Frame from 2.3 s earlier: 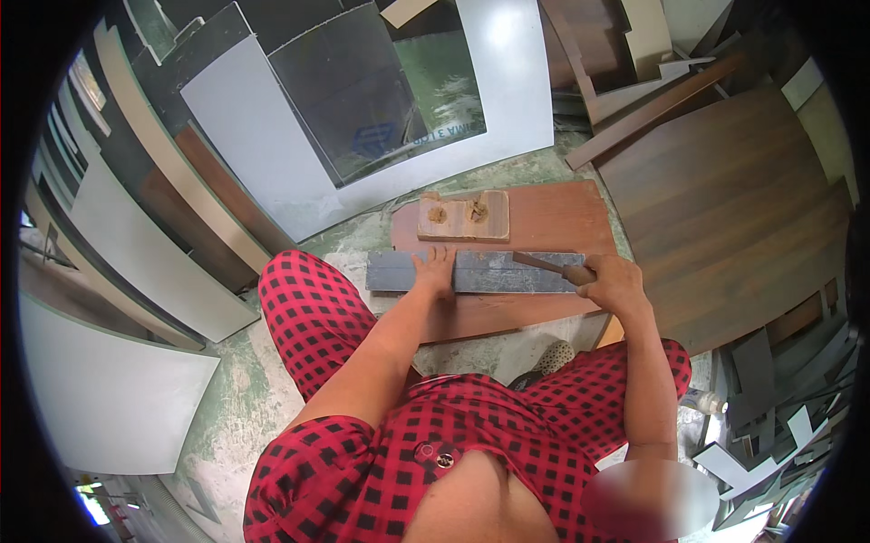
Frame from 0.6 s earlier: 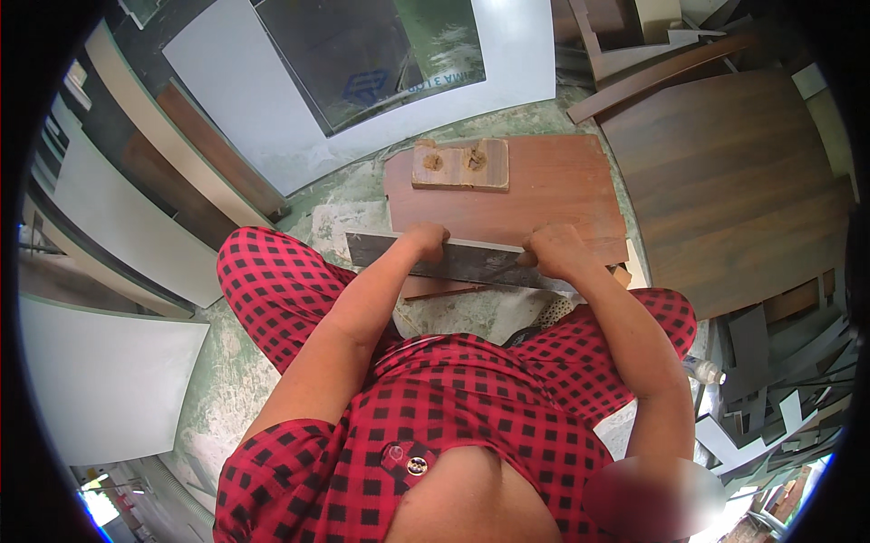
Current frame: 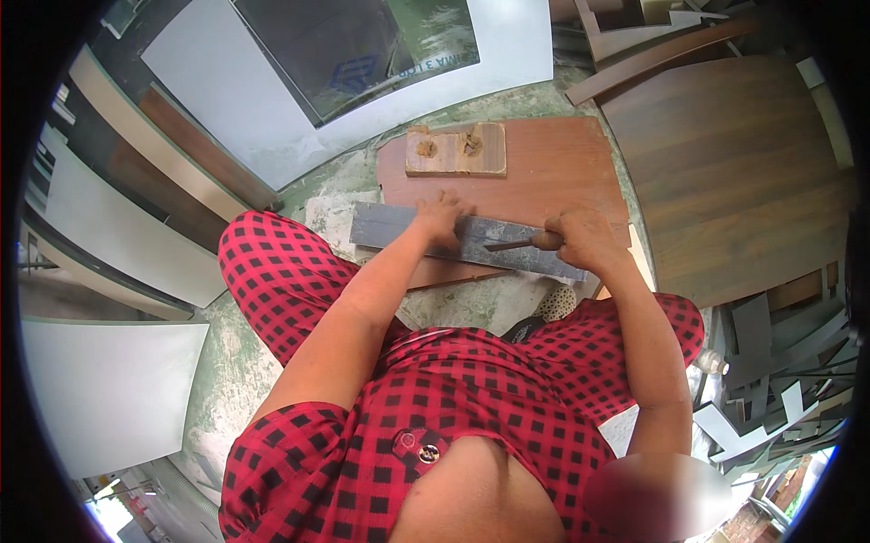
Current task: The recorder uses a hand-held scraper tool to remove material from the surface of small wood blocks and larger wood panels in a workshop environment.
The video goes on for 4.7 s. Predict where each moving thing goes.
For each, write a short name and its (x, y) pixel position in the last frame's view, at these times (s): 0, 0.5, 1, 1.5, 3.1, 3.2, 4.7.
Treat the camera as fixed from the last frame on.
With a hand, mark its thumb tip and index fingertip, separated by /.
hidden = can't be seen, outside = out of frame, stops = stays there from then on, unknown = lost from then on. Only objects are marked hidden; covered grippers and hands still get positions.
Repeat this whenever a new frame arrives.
dark grey laminated plank: (470, 240) (473, 230) (482, 215) stops
wooden-handled chisel: (536, 242) (544, 239) (552, 235) (552, 239) (576, 210) (576, 209) (556, 211)
small wood block with two holes: (455, 149) (455, 149) (455, 149) (455, 149) (455, 149) (457, 151) (452, 106)
left hand: (449, 246)/(467, 205) (451, 247)/(463, 205) (470, 293)/(473, 276) (479, 297)/(483, 279) (458, 186)/(444, 159) (448, 179)/(431, 155) (409, 96)/(403, 89)
right hand: (552, 239)/(556, 235) (563, 238)/(567, 235) (567, 237)/(570, 230) (561, 236)/(569, 231) (584, 213)/(592, 209) (581, 212)/(589, 209) (559, 204)/(557, 199)

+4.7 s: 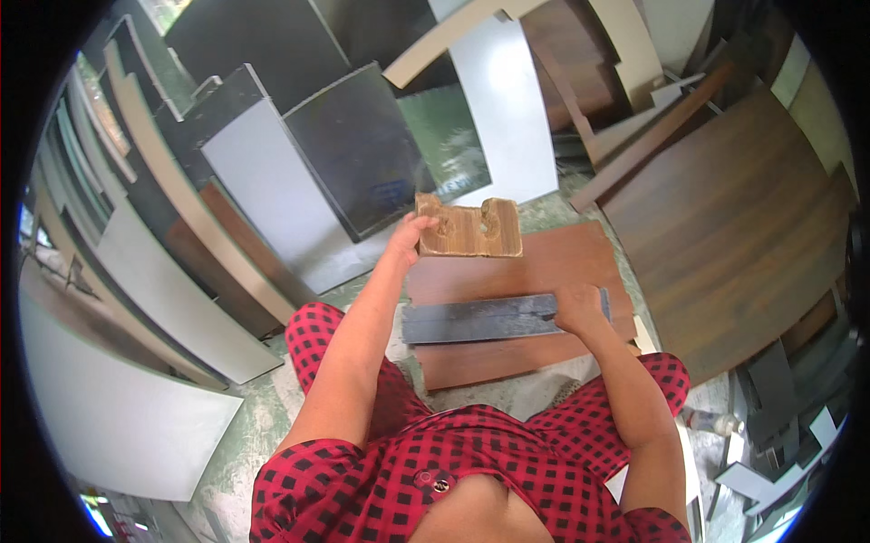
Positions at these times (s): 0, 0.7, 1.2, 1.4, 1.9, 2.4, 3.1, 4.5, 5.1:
wooden-handled chisel: (555, 316) (492, 296) (493, 297) (506, 307) (500, 332) stops
small wood block with two holes: (469, 228) (292, 281) (307, 258) (308, 255) (332, 257) (402, 281) (360, 300) (355, 303) (353, 294)
left hand: (432, 221)/(428, 213) (280, 259)/(286, 259) (270, 242)/(286, 240) (277, 241)/(292, 238) (299, 238)/(307, 234) (375, 260)/(380, 259) (344, 284)/(345, 287) (368, 268)/(363, 271) (358, 254)/(354, 257)
right hand: (563, 309)/(562, 304) (502, 291)/(517, 281) (503, 306)/(517, 303) (515, 319)/(524, 314) (465, 272)/(469, 267) (387, 293)/(391, 286) (351, 308)/(355, 307) (375, 297)/(374, 295) (444, 227)/(451, 235)

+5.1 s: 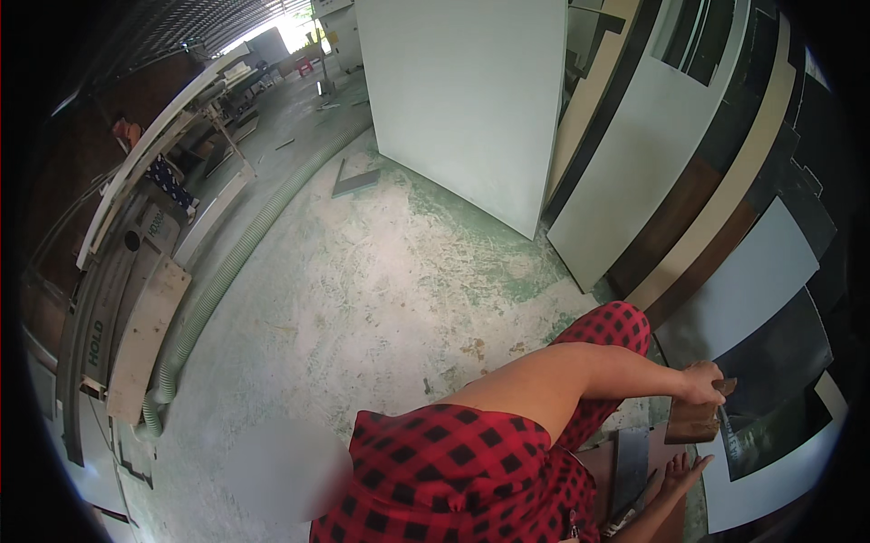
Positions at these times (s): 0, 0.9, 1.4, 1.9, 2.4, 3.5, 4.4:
small wood block with two holes: (696, 414) (685, 474) (675, 498) (669, 496) (667, 492) (669, 504) (669, 503)
left hand: (716, 403)/(710, 393) (721, 439)/(718, 441) (718, 472)/(709, 484) (714, 474)/(703, 485) (708, 470)/(701, 478) (682, 474)/(717, 451) (674, 472)/(713, 449)
right hand: (711, 455)/(697, 454) (696, 515)/(679, 514) (673, 541)/(657, 534) (670, 536)/(651, 532) (670, 528)/(649, 530) outside/(676, 540) (689, 541)/outside

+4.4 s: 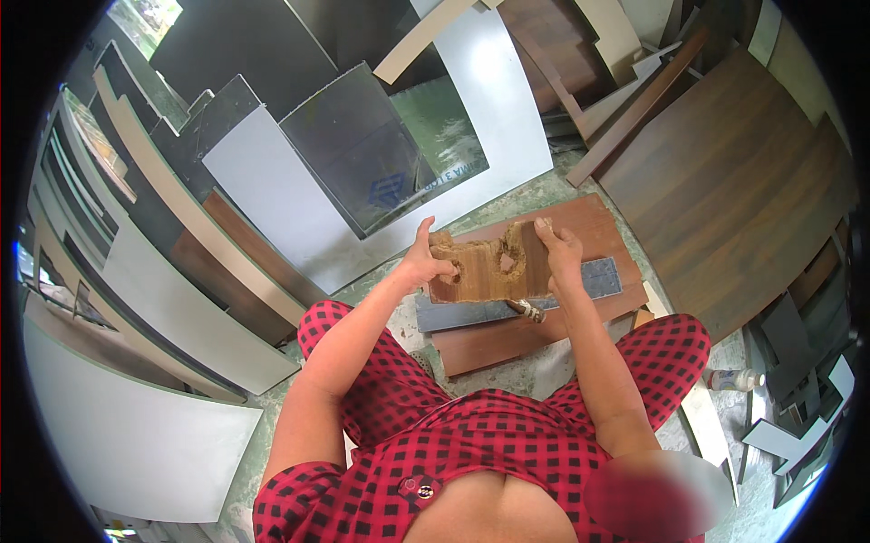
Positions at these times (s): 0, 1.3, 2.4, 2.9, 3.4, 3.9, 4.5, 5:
small wood block with two holes: (489, 266) (491, 266) (485, 263) (485, 262) (485, 259) (487, 252) (486, 255) (474, 255)
left hand: (452, 271)/(434, 219) (452, 274)/(438, 223) (448, 265)/(435, 216) (448, 267)/(439, 217) (444, 263)/(437, 208) (445, 254)/(443, 222) (449, 251)/(442, 222) (441, 235)/(449, 231)
right hand: (539, 221)/(542, 238) (539, 221)/(547, 238) (535, 220)/(541, 235) (537, 220)/(546, 236) (540, 218)/(550, 234) (550, 208)/(559, 227) (549, 212)/(551, 228) (524, 226)/(537, 215)

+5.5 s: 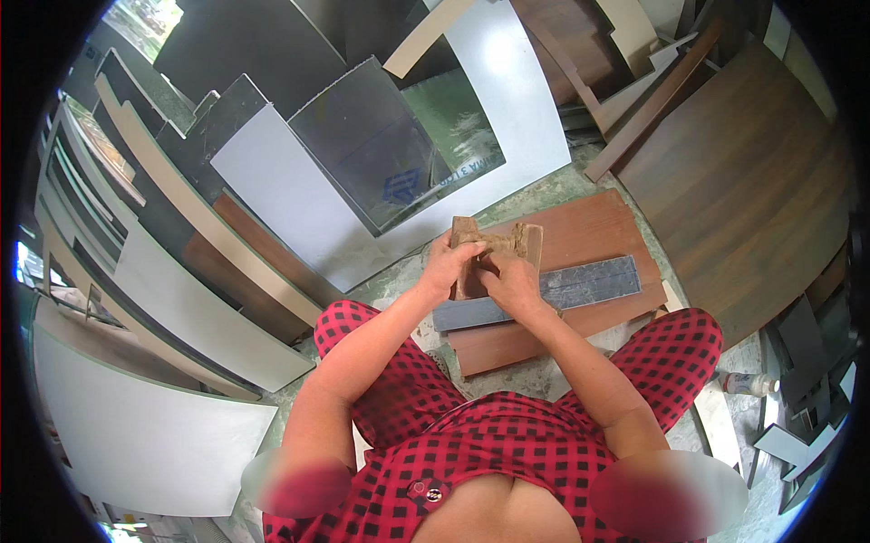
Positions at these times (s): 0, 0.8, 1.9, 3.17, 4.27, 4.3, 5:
wooden-handled chisel: (552, 311) (552, 311) (546, 275) (654, 226) (587, 255) (585, 258) (574, 279)
small wood block with two holes: (496, 252) (496, 257) (461, 232) (480, 246) stops
left hand: (479, 247)/(478, 237) (476, 245)/(476, 238) (452, 248)/(448, 228) (446, 277)/(444, 260) (530, 259)/(528, 228) (542, 265)/(541, 232) (540, 284)/(543, 269)
right hand: (482, 270)/(486, 264) (481, 278)/(483, 279) (539, 282)/(542, 285) (662, 242)/(661, 238) (603, 265)/(604, 250) (599, 267)/(600, 252) (682, 223)/(684, 196)

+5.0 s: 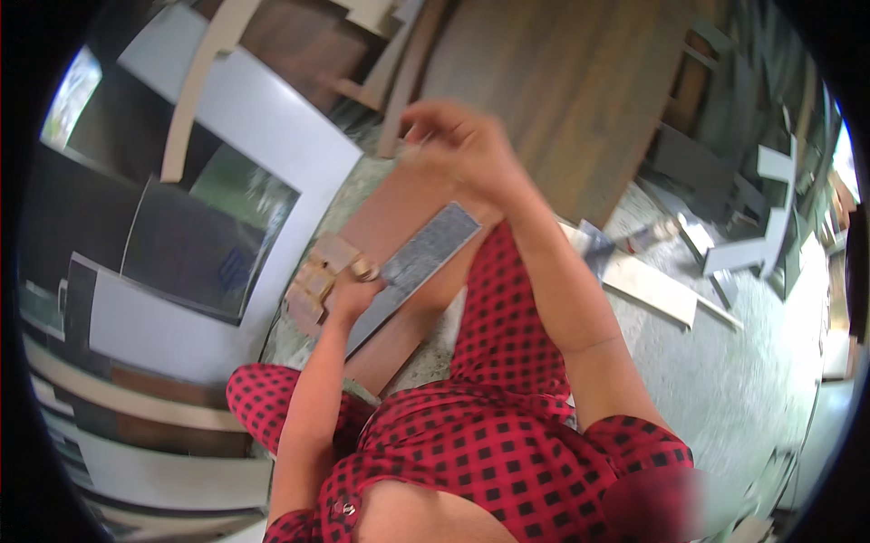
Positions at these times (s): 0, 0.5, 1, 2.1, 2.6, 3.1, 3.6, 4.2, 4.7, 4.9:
wooden-handled chisel: (367, 273) (350, 275) (349, 275) (354, 264) (364, 256) (366, 257) (361, 257) (356, 257) (360, 262) (365, 264)
thick orange-brown wooden stick: (503, 251) (503, 251) hidden (468, 99) (457, 153) (370, 170) (372, 251) (352, 235) (370, 208) (386, 176)
left hand: (379, 282)/(374, 268) (363, 277)/(354, 267) (362, 272)/(353, 271) (367, 264)/(350, 252) (377, 266)/(368, 249) (380, 271)/(377, 253) (381, 262)/(378, 249) (377, 262)/(373, 247) (381, 272)/(373, 256) (386, 273)/(377, 260)
right hand: (427, 157)/(419, 130) (552, 286)/(569, 275) (537, 315)/(543, 312) (505, 161)/(466, 144) (472, 199)/(457, 193) (426, 274)/(429, 207) (445, 284)/(428, 234) (433, 279)/(420, 231) (430, 277)/(436, 226) (422, 263)/(439, 214)

